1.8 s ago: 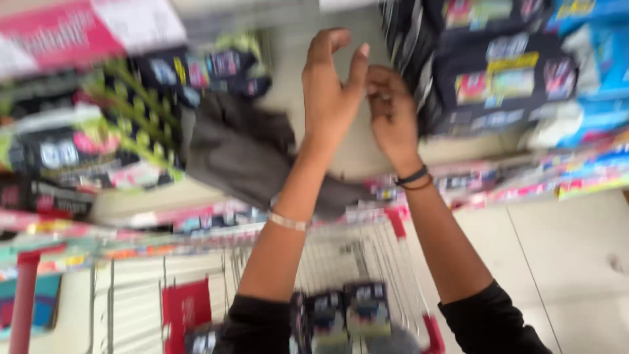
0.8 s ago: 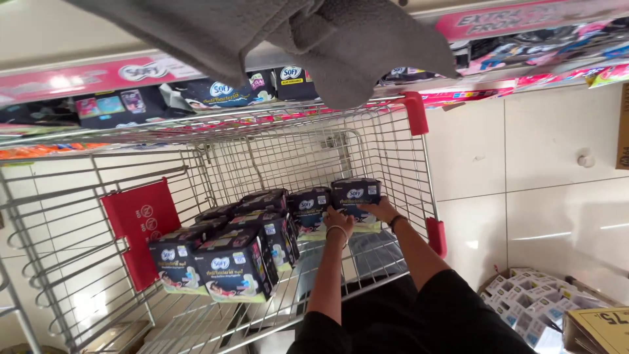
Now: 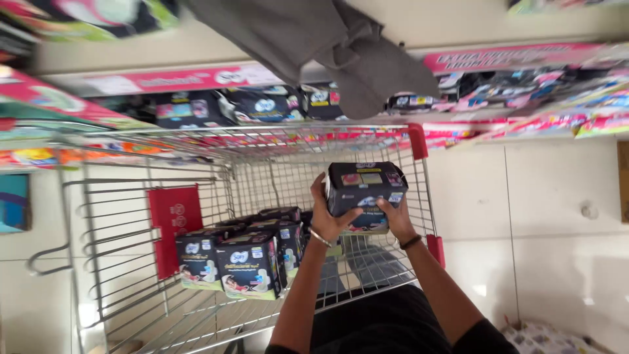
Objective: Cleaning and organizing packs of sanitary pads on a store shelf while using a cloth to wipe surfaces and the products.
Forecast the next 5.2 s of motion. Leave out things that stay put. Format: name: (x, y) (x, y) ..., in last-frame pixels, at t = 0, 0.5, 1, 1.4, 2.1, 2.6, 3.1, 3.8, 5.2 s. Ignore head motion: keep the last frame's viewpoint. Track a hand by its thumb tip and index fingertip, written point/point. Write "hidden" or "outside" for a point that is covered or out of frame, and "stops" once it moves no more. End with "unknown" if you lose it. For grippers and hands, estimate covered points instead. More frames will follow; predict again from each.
gray cleaning cloth: (319, 49) outside outside outside outside outside (440, 4) (397, 55) outside
dark navy Sofy pad pack: (366, 195) (253, 156) outside (288, 38) outside outside outside outside outside
left hand: (361, 210)/(324, 176) (272, 199)/(182, 156) (308, 58)/outside (340, 60)/outside (339, 39)/outside outside outside outside outside
right hand: (377, 199)/(380, 186) outside (346, 59)/outside (325, 36)/outside outside (360, 19)/outside outside (407, 36)/outside (339, 66)/outside

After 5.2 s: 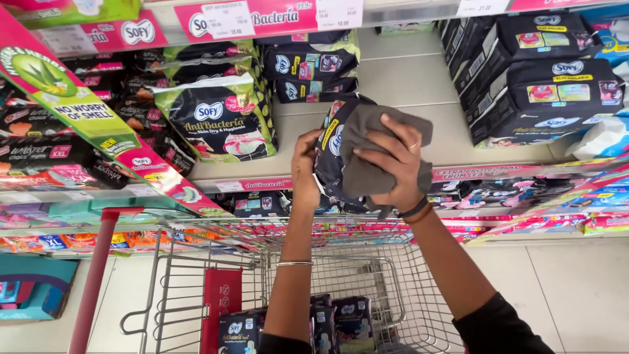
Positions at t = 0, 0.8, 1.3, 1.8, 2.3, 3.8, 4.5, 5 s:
gray cleaning cloth: (378, 152) (423, 152) (355, 179) (306, 119) (310, 116) stops
dark navy Sofy pad pack: (339, 149) (353, 160) (258, 172) (254, 187) (395, 115) (417, 114) (407, 117) (401, 118)
left hand: (308, 150)/(322, 133) (349, 182)/(306, 162) (264, 207)/(219, 219) (259, 216)/(235, 213) (390, 148)/(347, 118) (358, 107)/(370, 112) (345, 108)/(354, 114) (355, 135)/(357, 114)
right hand: (364, 186)/(359, 150) (431, 143)/(434, 131) (371, 142)/(382, 121) (308, 137)/(309, 111) (397, 169)/(431, 116) (475, 102)/(466, 109) (473, 99)/(470, 98) (451, 131)/(463, 108)

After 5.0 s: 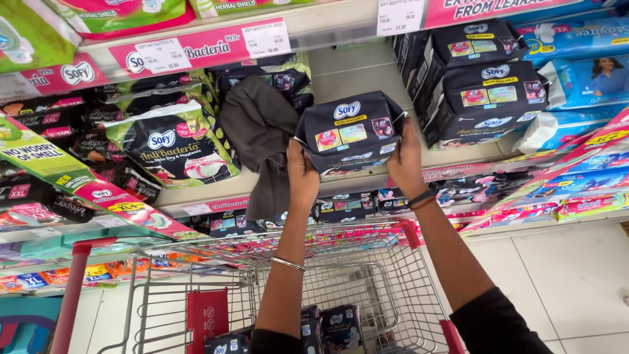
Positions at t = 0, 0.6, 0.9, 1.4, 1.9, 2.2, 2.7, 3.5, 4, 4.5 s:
dark navy Sofy pad pack: (349, 133) (348, 126) (358, 130) (365, 121) (380, 121) (378, 104) (375, 73) (366, 66) (371, 53) (364, 60)
left hand: (307, 153)/(305, 133) (305, 150)/(306, 141) (322, 149)/(304, 119) (348, 145)/(314, 112) (357, 159)/(325, 133) (359, 144)/(343, 122) (345, 78)/(337, 71) (315, 71)/(344, 63) (337, 42)/(344, 38) (353, 51)/(347, 43)
right hand: (398, 141)/(405, 118) (396, 129)/(394, 119) (402, 120)/(394, 116) (403, 135)/(419, 102) (396, 159)/(414, 127) (394, 142)/(413, 121) (393, 95)/(402, 76) (405, 71)/(385, 64) (408, 50)/(388, 47) (375, 58)/(393, 43)

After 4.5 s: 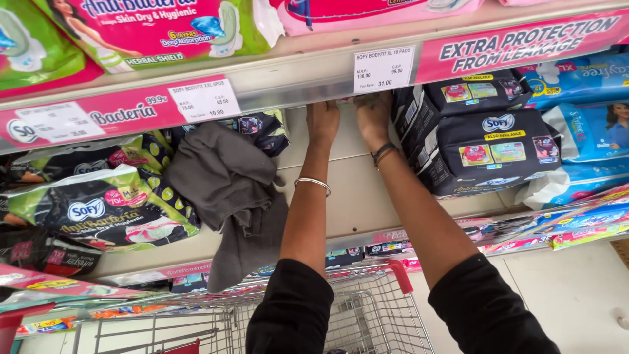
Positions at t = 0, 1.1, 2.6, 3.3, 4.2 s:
left hand: (330, 91)/(324, 82) (332, 96)/(326, 89) outside outside outside
right hand: (356, 99)/(376, 81) (359, 96)/(376, 86) outside outside (366, 337)/(353, 322)

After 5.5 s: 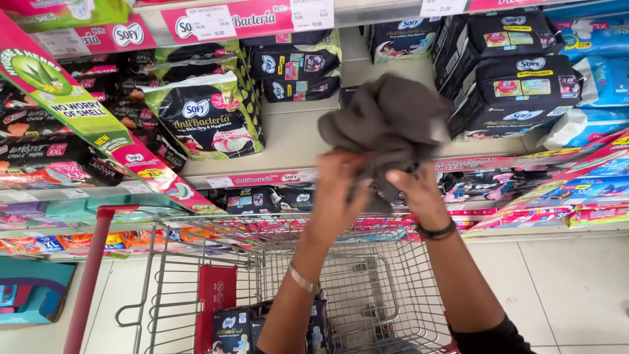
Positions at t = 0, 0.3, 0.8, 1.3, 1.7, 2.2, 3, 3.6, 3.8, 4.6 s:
gray cleaning cloth: (385, 128) (441, 97) (389, 111) (400, 138) (428, 126) (448, 152) (443, 119) (382, 170) (406, 134) (437, 147)
dark navy Sofy pad pack: (352, 100) (379, 120) (365, 124) (369, 120) (378, 120) (380, 124) (390, 135) (367, 125) (362, 136) (375, 141)
left hand: (372, 184)/(364, 166) (372, 148)/(339, 83) (368, 152)/(350, 94) (366, 152)/(349, 96) (357, 151)/(348, 94) (413, 165)/(367, 115) (368, 151)/(357, 131) (339, 136)/(324, 119) (341, 139)/(326, 123) (374, 190)/(397, 156)
right hand: (393, 173)/(416, 124) (423, 111)/(467, 47) (392, 101)/(373, 69) (407, 134)/(399, 98) (443, 122)/(454, 90) (464, 164)/(477, 132) (447, 130)/(463, 88) (380, 189)/(379, 156) (412, 129)/(419, 92) (430, 162)/(456, 131)

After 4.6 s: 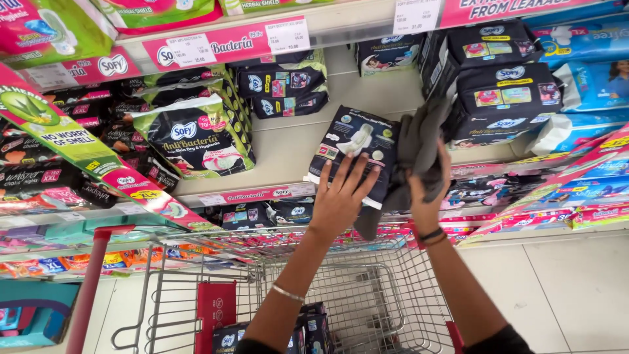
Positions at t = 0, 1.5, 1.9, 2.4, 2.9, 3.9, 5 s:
gray cleaning cloth: (418, 157) (406, 144) (357, 175) (292, 139) (281, 139) stops
dark navy Sofy pad pack: (354, 155) (341, 170) (271, 174) (206, 189) (368, 120) (399, 69) (390, 75)
left hand: (358, 202)/(377, 168) (331, 208)/(292, 177) (266, 196)/(250, 185) (190, 218)/(191, 212) (325, 151)/(283, 124) (374, 102)/(350, 62) (361, 156)/(357, 139)
right hand: (409, 172)/(432, 142) (407, 162)/(409, 124) (357, 191)/(350, 157) (291, 157)/(283, 142) (385, 134)/(418, 90) (400, 111)/(434, 77) (381, 157)/(382, 145)

